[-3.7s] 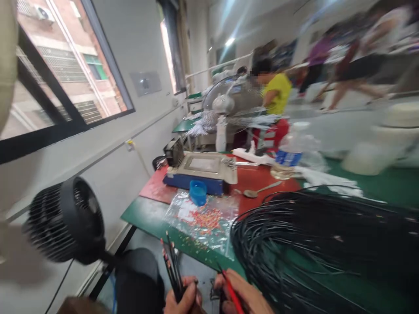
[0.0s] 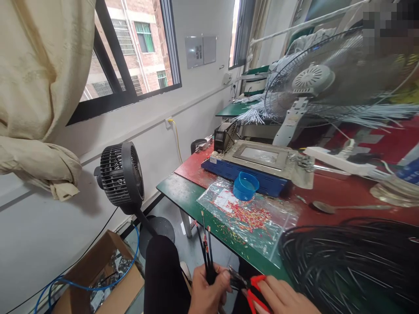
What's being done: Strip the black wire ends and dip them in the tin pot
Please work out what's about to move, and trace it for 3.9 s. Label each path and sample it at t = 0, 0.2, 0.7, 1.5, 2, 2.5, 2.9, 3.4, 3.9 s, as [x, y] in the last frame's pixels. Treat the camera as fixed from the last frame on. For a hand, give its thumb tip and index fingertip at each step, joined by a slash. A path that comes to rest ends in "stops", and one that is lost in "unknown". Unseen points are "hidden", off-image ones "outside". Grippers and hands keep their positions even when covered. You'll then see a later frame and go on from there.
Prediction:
bunch of black wires: [209, 264] [208, 262] [209, 262] [217, 270] [218, 269] [219, 271] [219, 272] [221, 275] [218, 271]
left hand: [226, 267]/[223, 275] [225, 264]/[227, 275] [225, 265]/[227, 277] [234, 280]/[234, 288] [236, 282]/[236, 287] [238, 283]/[238, 286] [240, 286]/[241, 292] [244, 293]/[245, 299] [239, 286]/[241, 291]

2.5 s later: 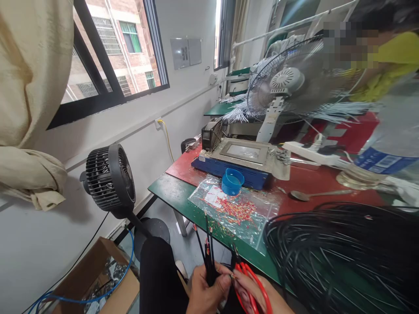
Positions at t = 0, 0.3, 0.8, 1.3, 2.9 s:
left hand: [228, 275]/[229, 279] [229, 278]/[231, 284] [233, 284]/[235, 290] [229, 278]/[231, 283] [225, 273]/[223, 271]
right hand: [236, 266]/[241, 293] [234, 265]/[243, 291] [232, 271]/[242, 295] [233, 270]/[237, 294] [224, 276]/[232, 290]

